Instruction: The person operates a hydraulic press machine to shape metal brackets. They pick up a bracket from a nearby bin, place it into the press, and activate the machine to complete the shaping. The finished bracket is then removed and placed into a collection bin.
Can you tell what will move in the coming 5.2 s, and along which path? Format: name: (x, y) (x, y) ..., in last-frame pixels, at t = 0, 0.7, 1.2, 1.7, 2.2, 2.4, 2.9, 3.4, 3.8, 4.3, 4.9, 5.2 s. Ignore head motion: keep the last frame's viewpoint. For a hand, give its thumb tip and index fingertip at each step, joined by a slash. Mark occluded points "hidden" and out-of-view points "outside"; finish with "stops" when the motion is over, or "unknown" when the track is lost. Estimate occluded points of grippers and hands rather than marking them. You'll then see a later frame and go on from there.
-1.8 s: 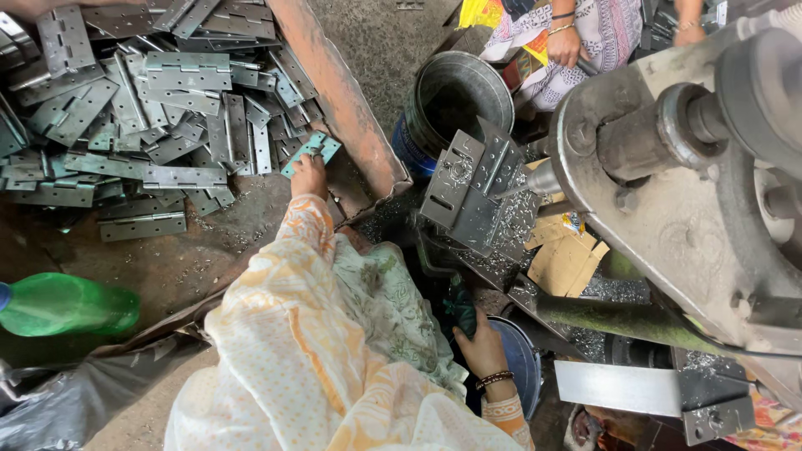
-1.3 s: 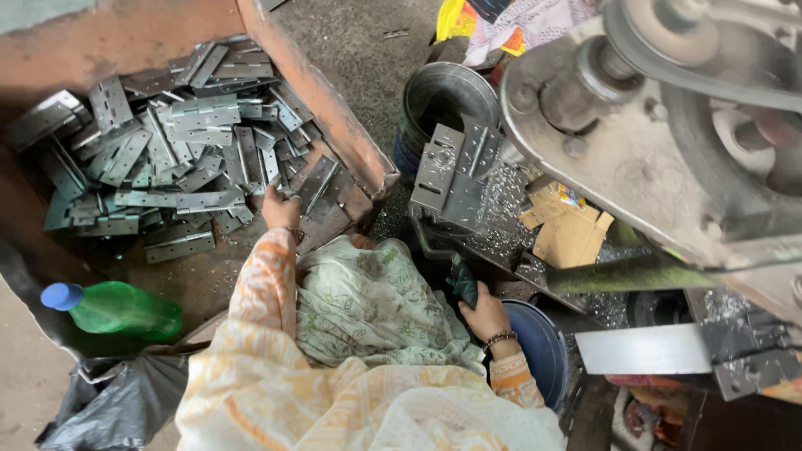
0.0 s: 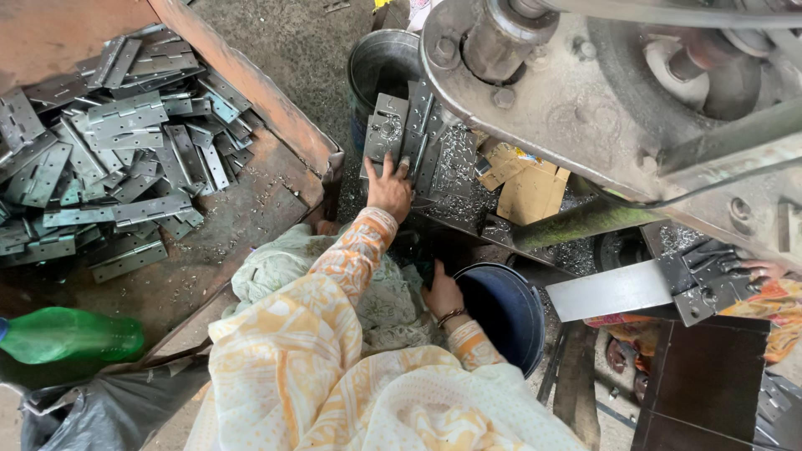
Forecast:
steel hinge with holes: (422, 135) (415, 140) (419, 128) (419, 123) (423, 132) (421, 139) (420, 138) (420, 133) (421, 132) (422, 111) (416, 119) (412, 160)
left hand: (408, 196)/(403, 189) (407, 201)/(402, 187) (409, 188)/(402, 179) (412, 183)/(406, 168) (412, 189)/(404, 180) (414, 188)/(406, 180) (413, 179)/(407, 172) (409, 178)/(407, 166) (412, 173)/(409, 160) (413, 149)/(406, 142) (405, 163)/(401, 153) (398, 204)/(394, 194)

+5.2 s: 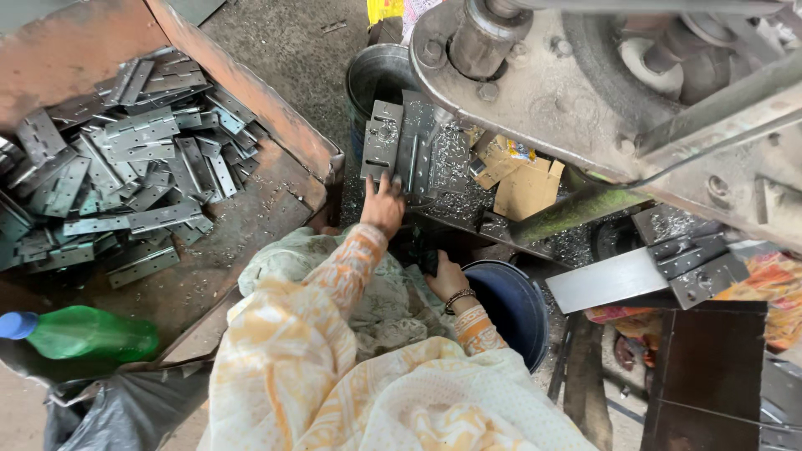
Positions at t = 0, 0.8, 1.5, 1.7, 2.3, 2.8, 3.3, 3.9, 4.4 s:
steel hinge with holes: (415, 160) (439, 184) (415, 170) (416, 169) (415, 154) (418, 142) (417, 137) (418, 132) (423, 119)
left hand: (403, 202)/(399, 193) (403, 190)/(406, 180) (407, 205)/(404, 188) (410, 199)/(406, 184) (408, 190)/(403, 182) (409, 185)/(405, 175) (413, 182)/(405, 176) (411, 177)/(407, 165) (415, 159)/(412, 148)
right hand: (425, 275)/(439, 251) (454, 212)/(458, 204) (422, 226)/(427, 202) (425, 269)/(441, 240) (422, 280)/(436, 250) (416, 282)/(432, 254) (425, 278)/(439, 249) (426, 280)/(439, 251) (420, 283)/(435, 254)

